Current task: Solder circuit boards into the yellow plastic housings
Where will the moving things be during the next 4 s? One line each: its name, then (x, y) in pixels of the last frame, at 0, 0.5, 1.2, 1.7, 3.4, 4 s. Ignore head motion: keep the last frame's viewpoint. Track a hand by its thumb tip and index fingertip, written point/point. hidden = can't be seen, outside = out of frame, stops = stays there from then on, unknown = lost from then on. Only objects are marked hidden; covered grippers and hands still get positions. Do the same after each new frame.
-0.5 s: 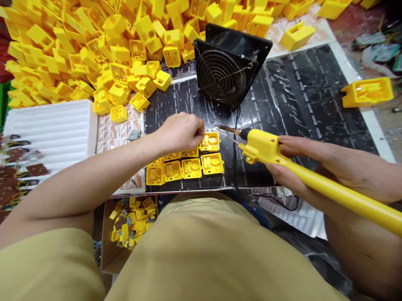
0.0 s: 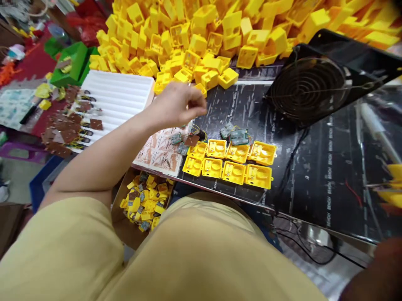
yellow soldering gun: hidden (286, 154) (238, 137) (200, 148) (218, 190) (217, 191)
yellow plastic housing: (217, 149) (203, 128) (204, 122) stops
wired brown and green circuit boards: (192, 136) (188, 127) (194, 124) stops
left hand: (203, 109)/(203, 112) (185, 123)/(187, 125) (185, 124)/(187, 123) (169, 133)/(172, 133) (186, 158)/(183, 161) (185, 156)/(186, 159)

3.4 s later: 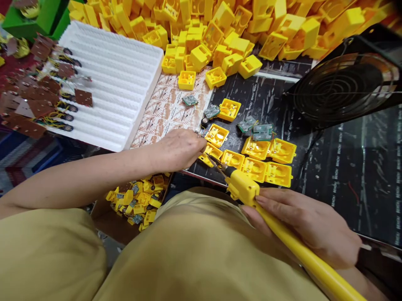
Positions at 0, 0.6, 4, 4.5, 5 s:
yellow soldering gun: (245, 187) (252, 189) hidden hidden (257, 182)
left hand: (199, 149)/(194, 152) (198, 147)/(198, 150) (193, 142)/(199, 143) (196, 152)/(200, 154) (206, 142)/(201, 148)
right hand: (246, 205)/(251, 202) (255, 203)/(254, 204) unknown

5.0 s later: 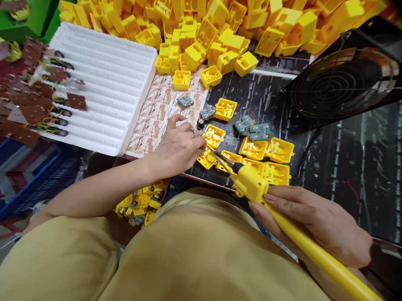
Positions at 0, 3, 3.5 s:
yellow soldering gun: (252, 184) (300, 198) (278, 195)
left hand: (201, 144)/(197, 149) (218, 158)/(212, 162) (219, 153)/(215, 155)
right hand: (257, 197)/(260, 199) (305, 215)/(318, 190) (285, 211)/(287, 214)

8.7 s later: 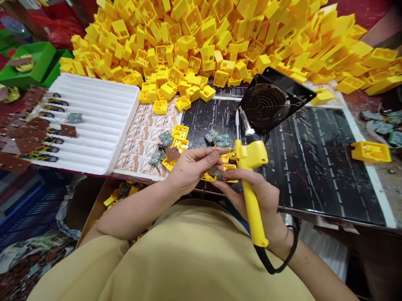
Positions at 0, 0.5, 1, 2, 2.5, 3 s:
yellow soldering gun: (250, 157) hidden hidden (250, 188) (252, 188) (276, 175)
left hand: (228, 155)/(228, 159) (201, 169)/(199, 171) (202, 164)/(199, 167) stops

